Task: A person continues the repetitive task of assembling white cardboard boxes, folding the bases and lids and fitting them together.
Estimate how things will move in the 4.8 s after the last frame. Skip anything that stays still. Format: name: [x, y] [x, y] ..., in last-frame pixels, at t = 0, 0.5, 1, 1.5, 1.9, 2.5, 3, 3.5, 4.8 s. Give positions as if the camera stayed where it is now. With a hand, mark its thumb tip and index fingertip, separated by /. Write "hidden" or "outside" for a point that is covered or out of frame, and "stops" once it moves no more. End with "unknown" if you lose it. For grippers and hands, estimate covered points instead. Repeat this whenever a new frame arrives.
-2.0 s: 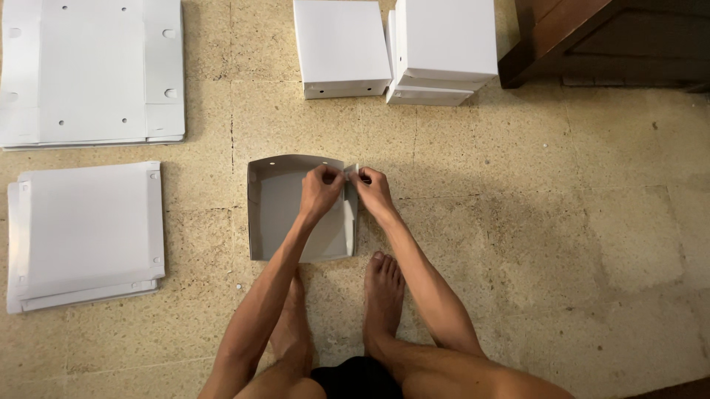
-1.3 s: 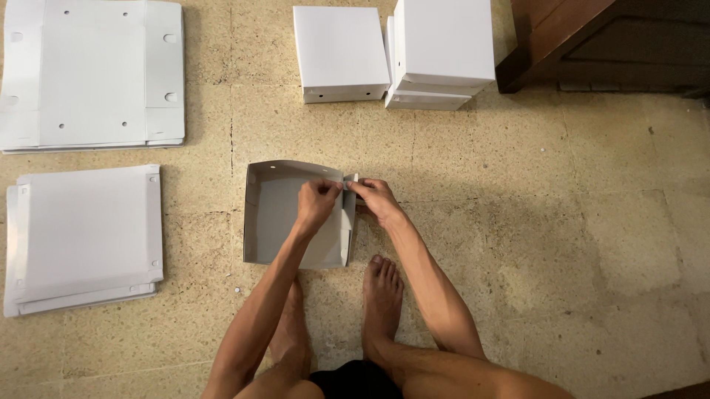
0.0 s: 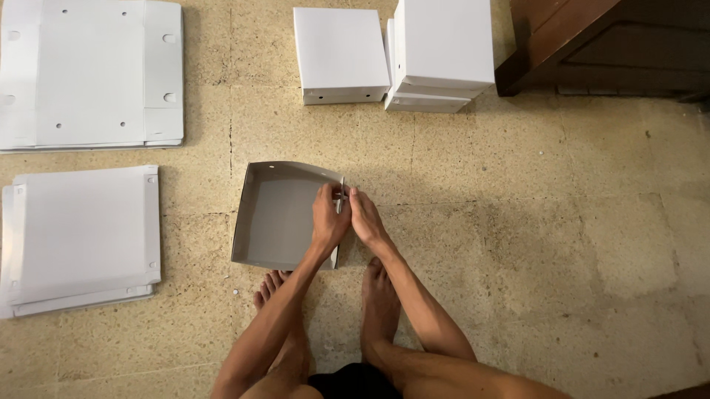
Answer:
white cardboard box base with grey interior: [288, 216] [278, 204] [276, 200] [274, 188] [270, 179] [273, 181] [278, 173] [284, 169] [291, 173]
left hand: [349, 199]/[342, 189] [340, 199]/[341, 194] [341, 198]/[336, 198] [338, 200]/[331, 201] [333, 199]/[325, 202] [340, 211]/[323, 199] [271, 228]/[230, 203] [269, 229]/[249, 200] [263, 228]/[259, 202]
right hand: [348, 182]/[339, 187] [357, 195]/[347, 193] [355, 207]/[352, 200] [354, 225]/[348, 214] [353, 225]/[348, 214] [354, 216]/[350, 207] [324, 212]/[337, 183] [342, 204]/[341, 188] [348, 211]/[343, 213]

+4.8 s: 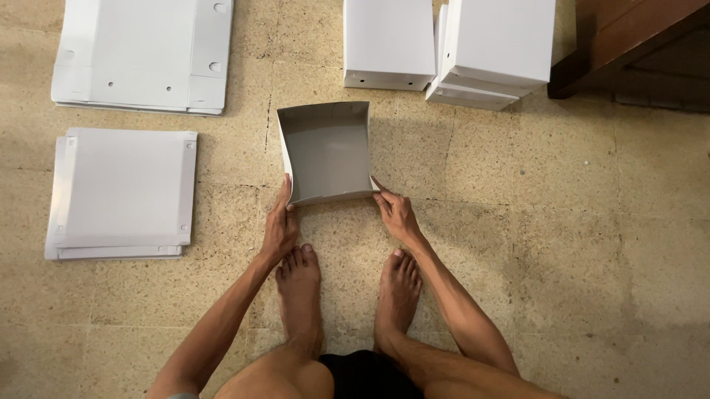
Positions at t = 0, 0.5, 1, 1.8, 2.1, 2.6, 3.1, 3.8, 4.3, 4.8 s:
left hand: [292, 204]/[291, 178] [290, 206]/[292, 179] [277, 205]/[274, 176] [275, 201]/[277, 178] [275, 201]/[278, 179] [279, 132]/[266, 113] [303, 150]/[281, 110] stops
right hand: [377, 197]/[371, 199] [379, 200]/[374, 204] [379, 206]/[384, 181] [390, 204]/[390, 185] [391, 204]/[390, 186] [394, 142]/[397, 129] [370, 144]/[373, 125] stops

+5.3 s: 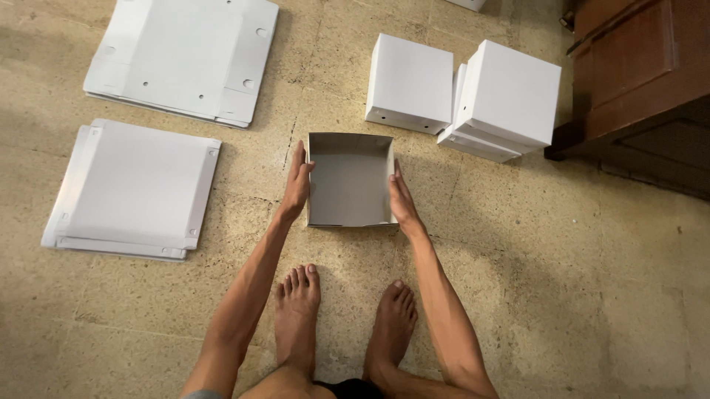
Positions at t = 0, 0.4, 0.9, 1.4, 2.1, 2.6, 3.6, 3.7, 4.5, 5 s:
white cardboard lid sheet with grey underside: [141, 185] [141, 185] [137, 192] [137, 184] [134, 184] [133, 184] [4, 196] [25, 194] [275, 165] [395, 202]
left hand: [312, 163]/[300, 137] [235, 160]/[214, 131] [221, 158]/[216, 139] [216, 153]/[215, 145] [214, 150]/[210, 137] [212, 150]/[210, 137] outside [8, 141]/[16, 113] [182, 86]/[171, 118] [341, 151]/[321, 114]
right hand: [392, 171]/[396, 159] [418, 199]/[422, 190] [412, 209]/[420, 197] [411, 216]/[420, 200] [411, 222]/[423, 201] [412, 225]/[423, 204] [419, 225]/[425, 209] [420, 225]/[426, 208] [441, 212]/[433, 190] [457, 223]/[439, 224]

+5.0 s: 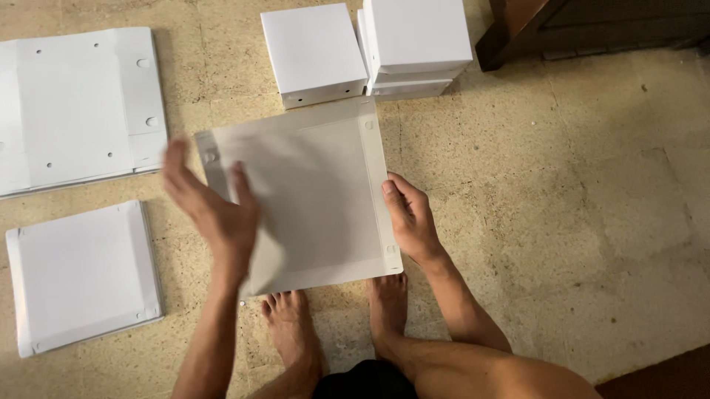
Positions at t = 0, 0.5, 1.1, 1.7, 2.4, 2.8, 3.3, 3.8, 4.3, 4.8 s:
white cardboard lid sheet with grey underside: [305, 197] [351, 176] [369, 192] [369, 192] [361, 195] [366, 210] [366, 195] [372, 160] [381, 140] [355, 164]
left hand: [237, 167]/[193, 141] [374, 213]/[375, 181] [375, 230]/[380, 200] [372, 229]/[380, 204] [246, 181]/[226, 144] [261, 194]/[274, 181] [296, 187]/[304, 180] [274, 202]/[290, 178] [284, 210]/[283, 177] [241, 194]/[217, 162]
right hand: [388, 189]/[373, 197] [382, 214]/[371, 180] [388, 223]/[382, 191] [392, 225]/[384, 195] [456, 186]/[451, 194] [455, 183]/[449, 185] [425, 179]/[420, 179] [446, 174]/[440, 161] [442, 188]/[449, 169] [424, 189]/[424, 168]

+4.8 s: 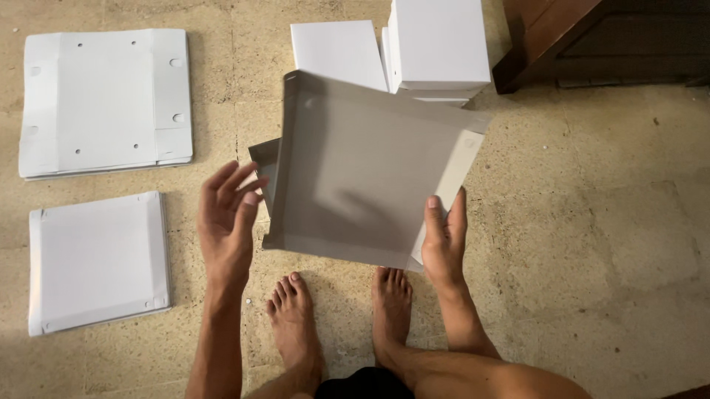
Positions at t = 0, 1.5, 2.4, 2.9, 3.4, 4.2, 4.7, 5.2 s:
white cardboard lid sheet with grey underside: [366, 172] [311, 255] [324, 258] [323, 258] [323, 258] [318, 259] [315, 259] [310, 254]
left hand: [253, 195]/[232, 162] [340, 198]/[348, 192] [351, 192]/[354, 192] [350, 198]/[343, 197] [351, 204]/[351, 201] [348, 209]/[348, 209] [344, 210]/[347, 208] [337, 216]/[346, 204]
right hand: [433, 201]/[434, 180] [349, 196]/[338, 187] [363, 203]/[359, 206] [359, 203]/[357, 204] [354, 203]/[354, 203] [350, 204]/[349, 205] [351, 205]/[346, 206] [346, 215]/[346, 201]

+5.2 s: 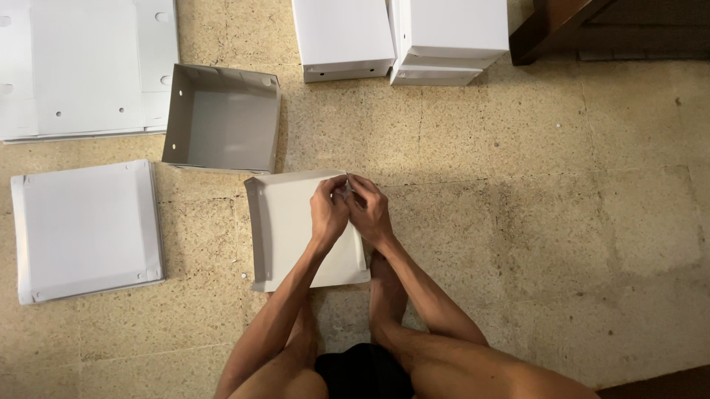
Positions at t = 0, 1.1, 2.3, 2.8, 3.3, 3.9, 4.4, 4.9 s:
white cardboard lid sheet with grey underside: [307, 231] [328, 224] [349, 235] [350, 233] [352, 241] stops
left hand: [337, 191]/[347, 178] [317, 199]/[319, 177] [307, 211]/[307, 208] [307, 211]/[306, 202] [302, 219]/[299, 191] [304, 217]/[307, 197] stops
right hand: [346, 191]/[347, 176] [368, 180]/[369, 195] [385, 174]/[382, 182] [388, 177]/[383, 180] [387, 183]/[373, 179] [388, 189]/[376, 184] [387, 190]/[376, 185] [384, 183]/[379, 168]

